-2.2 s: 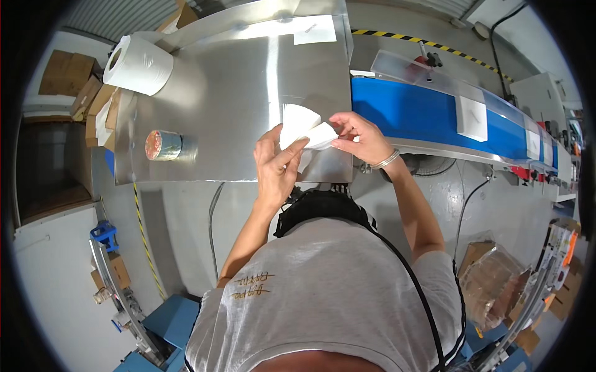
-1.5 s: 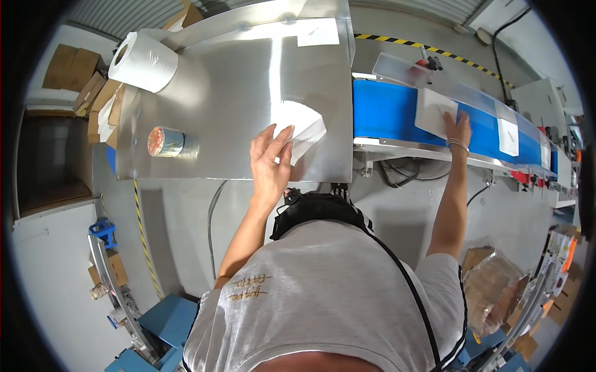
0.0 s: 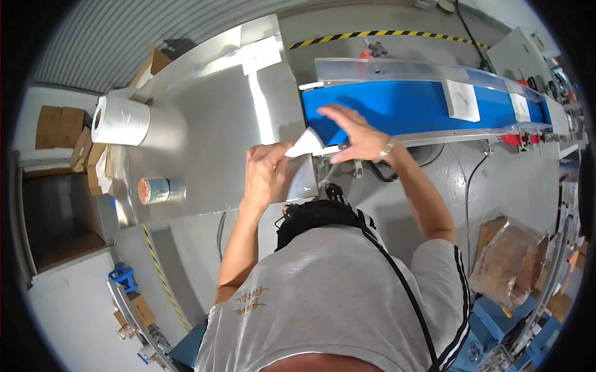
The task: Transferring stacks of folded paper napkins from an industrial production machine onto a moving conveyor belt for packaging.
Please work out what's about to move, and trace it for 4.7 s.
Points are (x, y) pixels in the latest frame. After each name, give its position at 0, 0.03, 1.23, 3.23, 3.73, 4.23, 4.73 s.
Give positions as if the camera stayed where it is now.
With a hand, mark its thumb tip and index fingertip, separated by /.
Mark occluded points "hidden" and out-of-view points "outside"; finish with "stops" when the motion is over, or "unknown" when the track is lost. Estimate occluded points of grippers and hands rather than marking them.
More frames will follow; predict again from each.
left hand: (283, 158)/(287, 146) (287, 156)/(291, 145) (316, 156)/(317, 153) (382, 330)/(384, 327) (374, 334)/(375, 330) (377, 340)/(378, 336) outside
right hand: (336, 155)/(326, 114) (329, 158)/(318, 121) (341, 220)/(350, 222) (241, 287)/(241, 286) (276, 323)/(275, 321) (303, 337)/(301, 333) (320, 371)/(318, 367)

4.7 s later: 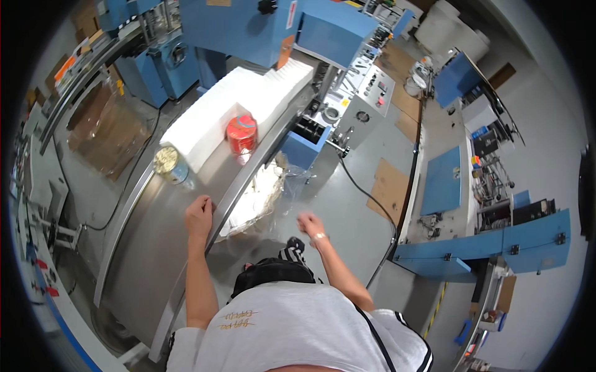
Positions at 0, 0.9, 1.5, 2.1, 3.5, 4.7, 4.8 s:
left hand: (209, 200)/(208, 198) (166, 212)/(157, 211) (150, 230)/(152, 233) (178, 209)/(176, 208) (205, 201)/(207, 201) (159, 197)/(170, 195) (159, 197)/(170, 196)
right hand: (300, 213)/(299, 218) (227, 213)/(226, 193) (224, 207)/(222, 194) (218, 188)/(220, 185) (221, 169)/(234, 170) stops

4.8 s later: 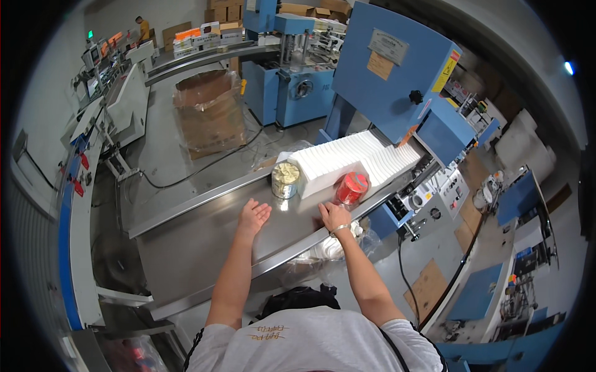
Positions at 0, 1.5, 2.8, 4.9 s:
left hand: (250, 198)/(257, 203) (260, 202)/(263, 204) (255, 201)/(260, 206) (232, 196)/(242, 203)

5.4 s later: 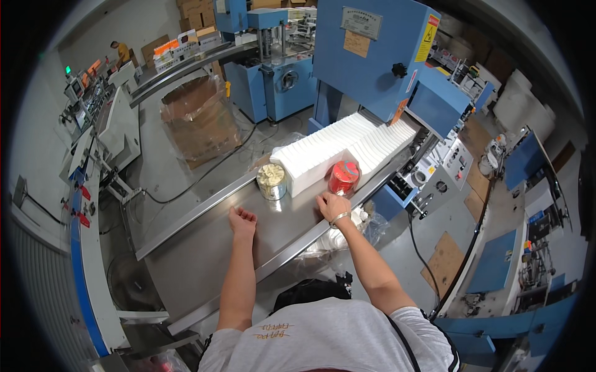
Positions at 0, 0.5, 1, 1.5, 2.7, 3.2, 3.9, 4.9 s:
left hand: (229, 206)/(240, 209) (229, 204)/(239, 208) (230, 204)/(240, 207) (229, 203)/(239, 207) (239, 200)/(246, 204) (244, 198)/(248, 204) (244, 200)/(247, 204) unknown

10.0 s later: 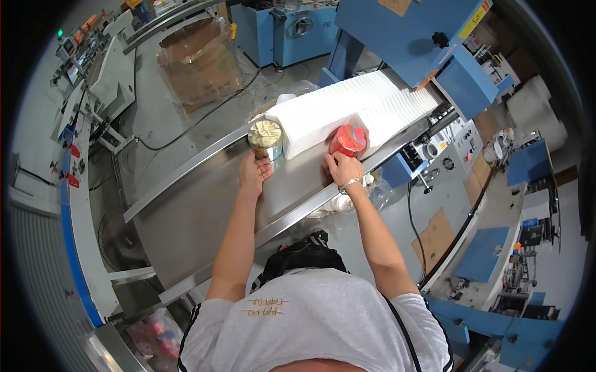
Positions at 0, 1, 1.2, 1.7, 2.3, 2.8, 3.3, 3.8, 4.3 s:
left hand: (251, 151)/(260, 153) (232, 155)/(238, 157) (227, 159)/(237, 161) (225, 166)/(234, 165) (230, 165)/(237, 163) (237, 163)/(239, 160) (239, 164)/(236, 159) (230, 166)/(228, 162) (228, 166)/(226, 163)
right hand: (328, 156)/(335, 163) (326, 160)/(332, 168) (320, 162)/(328, 171) (314, 173)/(321, 180) (314, 171)/(319, 173) (318, 168)/(324, 169) (317, 169)/(323, 169) (309, 168)/(315, 175) (308, 168)/(313, 175)

